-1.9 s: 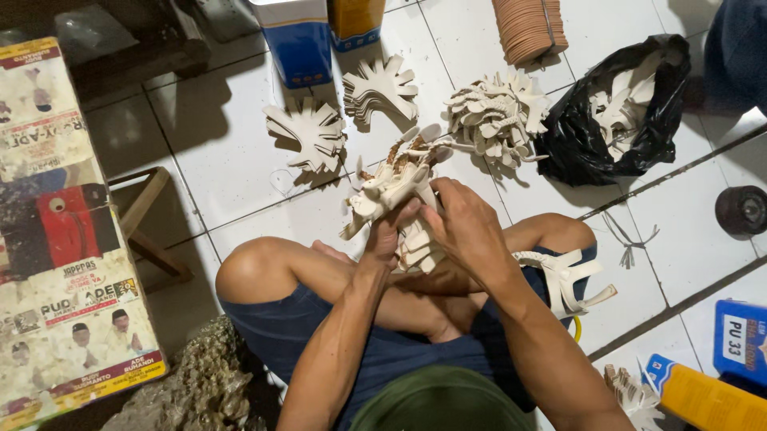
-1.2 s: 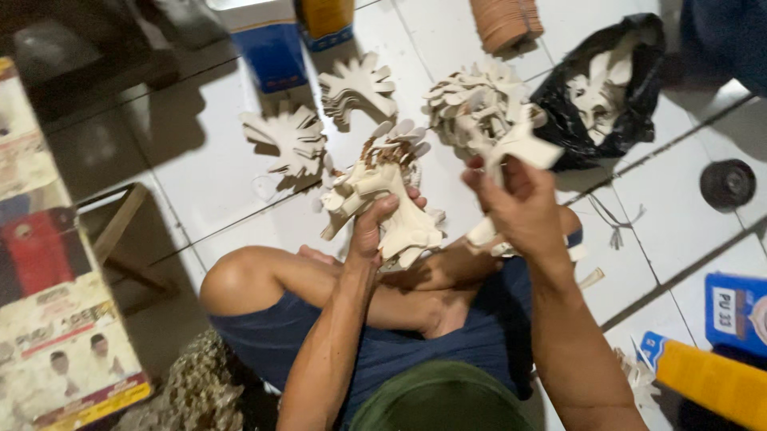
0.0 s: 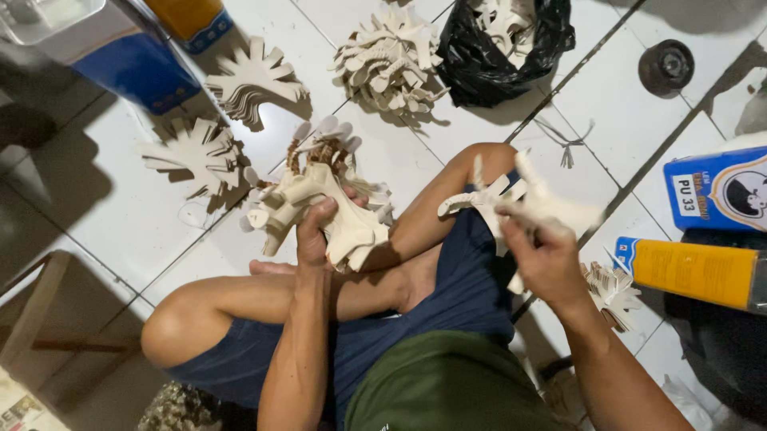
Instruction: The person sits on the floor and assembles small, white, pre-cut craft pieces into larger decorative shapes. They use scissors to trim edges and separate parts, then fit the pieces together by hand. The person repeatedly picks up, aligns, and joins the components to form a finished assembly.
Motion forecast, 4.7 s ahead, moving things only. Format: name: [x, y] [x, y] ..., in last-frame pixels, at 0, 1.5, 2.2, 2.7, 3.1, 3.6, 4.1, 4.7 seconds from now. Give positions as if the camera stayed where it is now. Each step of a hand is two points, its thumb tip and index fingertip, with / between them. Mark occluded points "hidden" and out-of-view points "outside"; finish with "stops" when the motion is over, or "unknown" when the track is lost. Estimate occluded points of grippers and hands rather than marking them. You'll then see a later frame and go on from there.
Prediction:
large bundle of cream sandal straps: [318, 201] [316, 202] [321, 200] [375, 228] [338, 210] stops
small stack of cream straps with brown braids: [542, 213] [471, 260] [466, 264] [472, 266] [460, 264] [463, 265] [481, 258] [452, 271]
left hand: [330, 202]/[349, 191] [330, 200]/[342, 190] [332, 203]/[344, 191] [387, 236]/[409, 219] [346, 217]/[371, 205] [351, 217]/[374, 207] [353, 218]/[374, 206] [354, 219]/[377, 201]
right hand: [505, 227]/[500, 214] [493, 262]/[483, 243] [492, 248]/[493, 241] [519, 221]/[525, 215] [472, 259]/[474, 251] [480, 268]/[482, 243] [508, 255]/[500, 237] [472, 269]/[479, 240]

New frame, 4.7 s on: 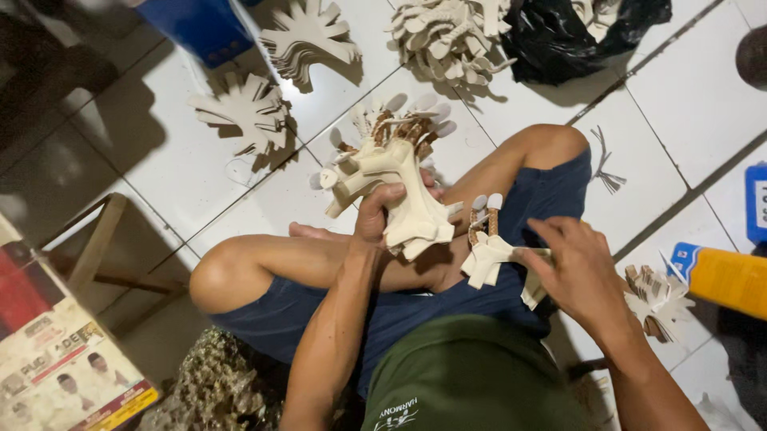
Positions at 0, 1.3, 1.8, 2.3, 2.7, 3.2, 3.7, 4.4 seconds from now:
large bundle of cream sandal straps: [386, 180] [371, 169] [372, 165] [368, 162] [380, 161] [373, 171] [370, 173] [366, 169]
small stack of cream straps with brown braids: [501, 254] [459, 268] [459, 268] [459, 268] [459, 268] [459, 268] [459, 268] [532, 263]
left hand: [400, 189]/[425, 173] [392, 170]/[404, 156] [386, 170]/[392, 153] [389, 166]/[401, 150] [378, 175]/[395, 156] [386, 169]/[407, 155] [381, 170]/[402, 157] [381, 172]/[398, 157]
right hand: [519, 254]/[530, 224] [510, 126]/[532, 103] [396, 181]/[399, 118] [453, 139]/[442, 127] [411, 176]/[403, 145] [462, 148]/[457, 132] [560, 203]/[557, 193] [543, 235]/[538, 212]

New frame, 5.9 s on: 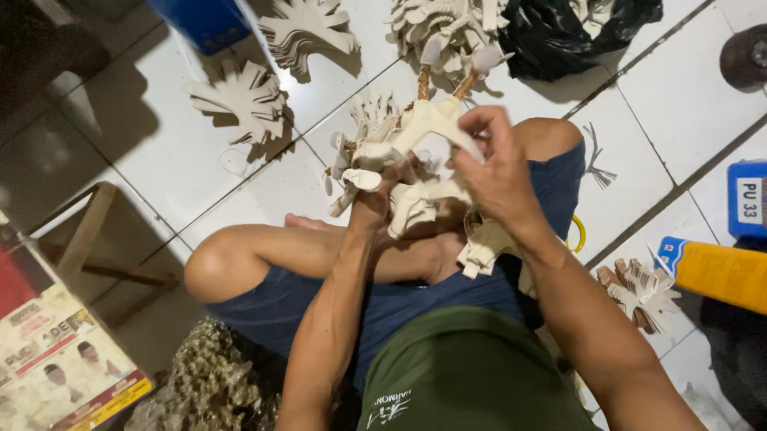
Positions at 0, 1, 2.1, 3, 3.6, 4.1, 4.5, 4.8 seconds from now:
large bundle of cream sandal straps: [393, 174] [416, 171] [427, 169] [427, 167] [385, 169] [461, 175] [460, 158] [405, 176]
left hand: [403, 169]/[412, 159] [435, 186]/[447, 156] [413, 177]/[423, 154] [424, 191]/[434, 184] [398, 167]/[413, 166] [462, 215]/[464, 164] [447, 178]/[441, 153] [424, 156]/[428, 151]
right hand: [454, 152]/[464, 125] [446, 229]/[457, 191] [457, 189]/[454, 160] [450, 189]/[445, 168] [491, 157]/[491, 141] [473, 177]/[466, 144] [473, 164]/[469, 142] [487, 160]/[471, 153]

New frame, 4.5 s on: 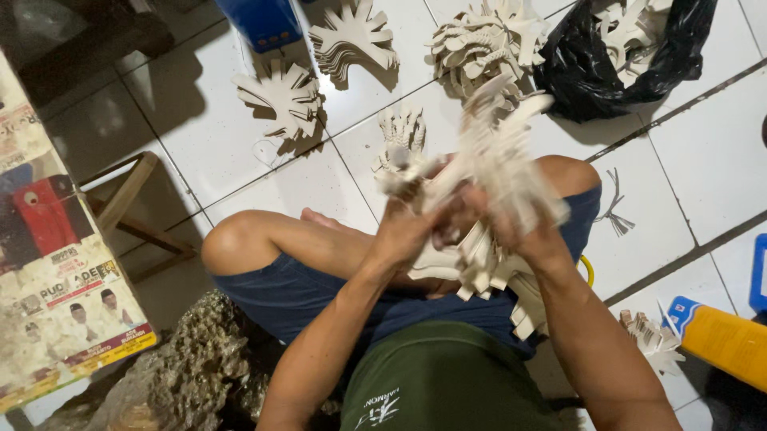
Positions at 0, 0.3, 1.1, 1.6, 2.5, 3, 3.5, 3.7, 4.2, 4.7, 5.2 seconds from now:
large bundle of cream sandal straps: [467, 186] [413, 194] [398, 193] [388, 162] [403, 150] [413, 151] [379, 169] [394, 148] [442, 158] [357, 134] [414, 135]
left hand: [452, 201]/[452, 177] [432, 178]/[438, 174] [419, 190]/[415, 174] [406, 181]/[410, 167] [408, 183]/[407, 153] [403, 195]/[382, 154] [422, 190]/[429, 148] [444, 164]/[448, 136] [450, 189]/[469, 155] [419, 158]/[416, 151] [450, 176]/[450, 164]
right hand: [477, 193]/[476, 171] [487, 192]/[475, 182] [502, 139]/[511, 109] [426, 185]/[420, 133] [416, 195]/[420, 123] [420, 196]/[425, 130] [411, 220]/[410, 134] [422, 207]/[449, 130] [462, 216]/[474, 183] [513, 206]/[520, 200] [632, 210]/[629, 208]

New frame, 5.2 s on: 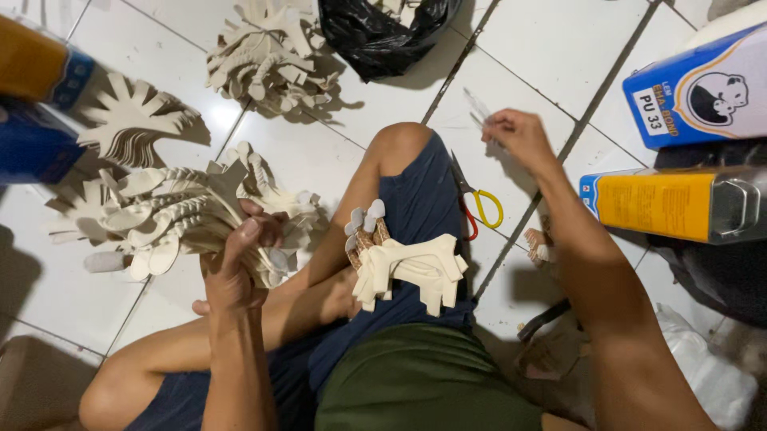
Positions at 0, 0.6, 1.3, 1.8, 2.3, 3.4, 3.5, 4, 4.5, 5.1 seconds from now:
large bundle of cream sandal straps: [180, 215] [286, 147] [301, 128] [597, 184] [682, 325] [624, 289] stops
bunch of thin grey ties: [485, 120] [477, 108] [492, 59] stops
left hand: [251, 227]/[253, 210] [342, 161]/[347, 148] [357, 173]/[368, 161] [600, 302]/[583, 245] [517, 274]/[538, 250] [346, 217]/[358, 192] [346, 220]/[359, 195] [346, 228]/[357, 202] [262, 176]/[276, 171] [211, 208]/[220, 223]
right hand: [483, 131]/[482, 128] [472, 101]/[465, 98] [369, 224]/[374, 171] [585, 238]/[619, 242] [669, 317]/[687, 340] [526, 367]/[530, 370] [510, 378]/[512, 382] [526, 316]/[520, 317] [521, 279]/[517, 282] [247, 103]/[223, 25]

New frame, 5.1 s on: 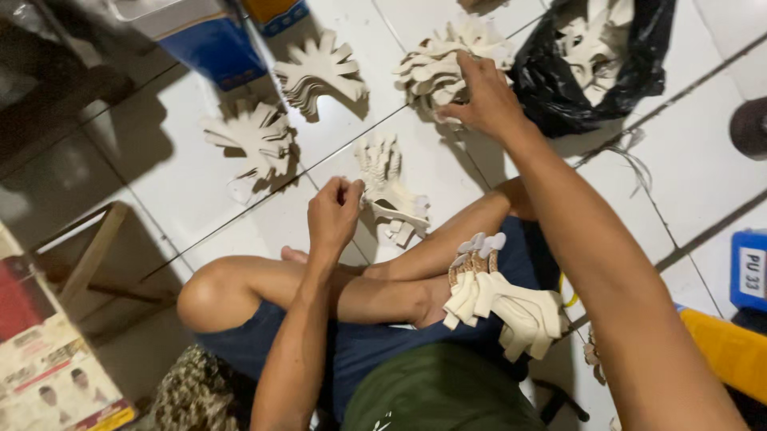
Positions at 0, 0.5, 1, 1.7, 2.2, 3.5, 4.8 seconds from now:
small bunch of cream braided straps: [386, 186] [381, 184] [380, 179] [377, 179] [353, 177] [400, 215] [422, 168]
left hand: [362, 183]/[355, 198] [393, 209]/[384, 196] [400, 215]/[382, 194] [398, 195]/[377, 192] [376, 197]/[338, 193] [419, 241]/[426, 245] [384, 194]/[364, 182]
right hand: [435, 113]/[455, 45] [402, 215]/[403, 205] [384, 218]/[388, 207] [387, 213]/[397, 186] [439, 226]/[436, 196] [431, 243]/[415, 259] [422, 182]/[413, 187]

